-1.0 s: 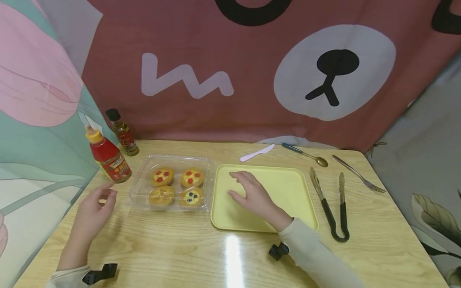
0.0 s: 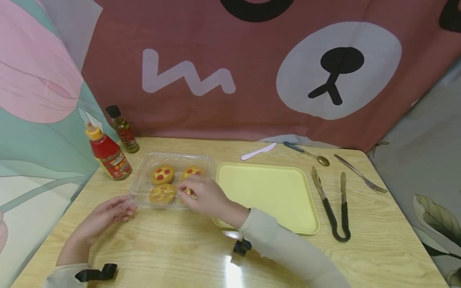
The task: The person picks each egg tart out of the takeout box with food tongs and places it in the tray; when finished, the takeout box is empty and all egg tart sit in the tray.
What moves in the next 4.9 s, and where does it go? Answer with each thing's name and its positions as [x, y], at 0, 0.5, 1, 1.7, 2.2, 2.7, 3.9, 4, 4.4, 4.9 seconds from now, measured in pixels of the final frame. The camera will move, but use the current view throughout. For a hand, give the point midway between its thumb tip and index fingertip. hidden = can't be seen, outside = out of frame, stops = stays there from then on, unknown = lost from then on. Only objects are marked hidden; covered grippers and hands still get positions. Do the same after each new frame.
right hand: [180, 193] [135, 207] [129, 212] [134, 209] [129, 203] [130, 203] [146, 191] [146, 189] [150, 174] [161, 162]

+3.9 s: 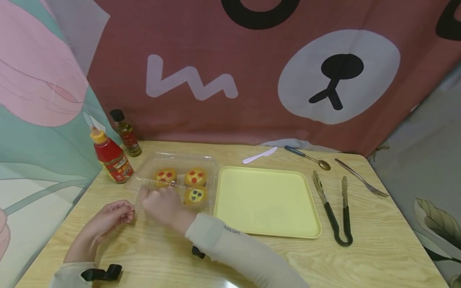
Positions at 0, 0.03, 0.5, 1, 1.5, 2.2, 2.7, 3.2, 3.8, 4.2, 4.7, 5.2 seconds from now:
clear plastic hinged takeout box: [177, 183] [177, 183] [177, 182] [176, 180] [176, 174] [176, 170] [177, 167] [178, 172] stops
left hand: [134, 212] [134, 212] [134, 211] [135, 211] [134, 212] [132, 213] [130, 214] [130, 214] [139, 190] [145, 185] stops
right hand: [149, 193] [150, 192] [154, 177] [165, 165] [194, 139] [216, 125] [220, 138] [218, 158] [221, 158] [251, 156] [313, 187] [342, 203]

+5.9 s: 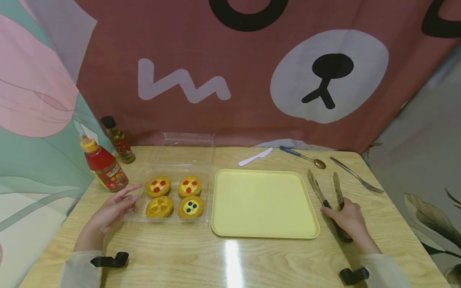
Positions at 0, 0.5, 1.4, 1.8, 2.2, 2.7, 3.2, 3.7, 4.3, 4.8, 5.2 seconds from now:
black-handled metal tongs: [333, 204] [328, 190] [262, 180] [230, 180] [201, 186] [190, 190] [178, 195] [179, 195] [187, 192] [226, 181] [262, 181]
egg tart with red berries: [158, 186] [158, 186] [158, 186] [158, 186] [158, 186] [158, 186] [158, 186] [159, 186] [160, 181] [187, 170] [225, 169]
right hand: [335, 204] [332, 187] [260, 177] [228, 179] [202, 186] [193, 197] [183, 205] [184, 204] [191, 200] [227, 181] [263, 180]

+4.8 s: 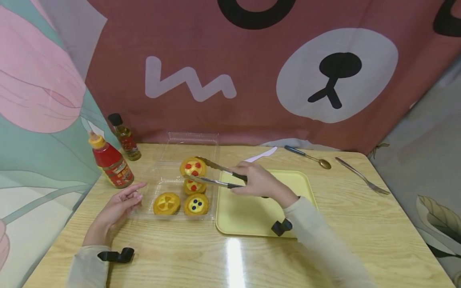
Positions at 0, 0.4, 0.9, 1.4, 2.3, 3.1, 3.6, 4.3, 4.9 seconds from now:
black-handled metal tongs: [232, 179] [268, 180] [281, 190] [281, 191] [276, 178] [231, 159] [213, 155] [208, 159] [211, 159]
egg tart with red berries: [193, 168] [230, 168] [246, 179] stops
right hand: [232, 180] [268, 179] [283, 189] [282, 191] [277, 178] [232, 156] [216, 151] [210, 158] [212, 157]

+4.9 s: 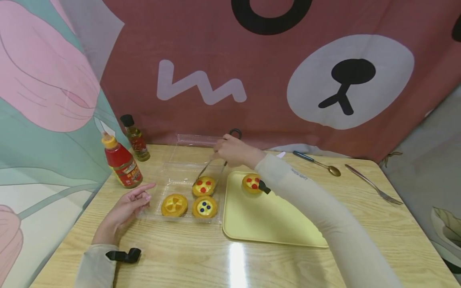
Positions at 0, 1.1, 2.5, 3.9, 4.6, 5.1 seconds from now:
black-handled metal tongs: [220, 162] [225, 152] [313, 162] [317, 173] [282, 169] [244, 172]
egg tart with red berries: [204, 187] [202, 178] [284, 180] [287, 187] stops
right hand: [221, 160] [226, 149] [316, 160] [320, 172] [285, 169] [244, 173]

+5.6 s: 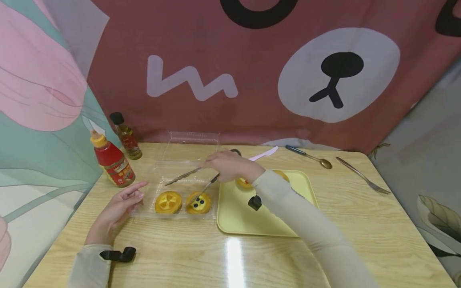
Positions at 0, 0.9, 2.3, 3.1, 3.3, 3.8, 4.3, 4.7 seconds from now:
black-handled metal tongs: [207, 174] [193, 179] [202, 170] [268, 164] [278, 175] [286, 192] [285, 196] [291, 197]
egg tart with yellow fruit: [168, 203] [168, 204] [171, 192] [232, 179] [244, 190] [251, 206] stops
right hand: [211, 171] [196, 176] [206, 169] [269, 165] [281, 175] [289, 191] [289, 195] [294, 195]

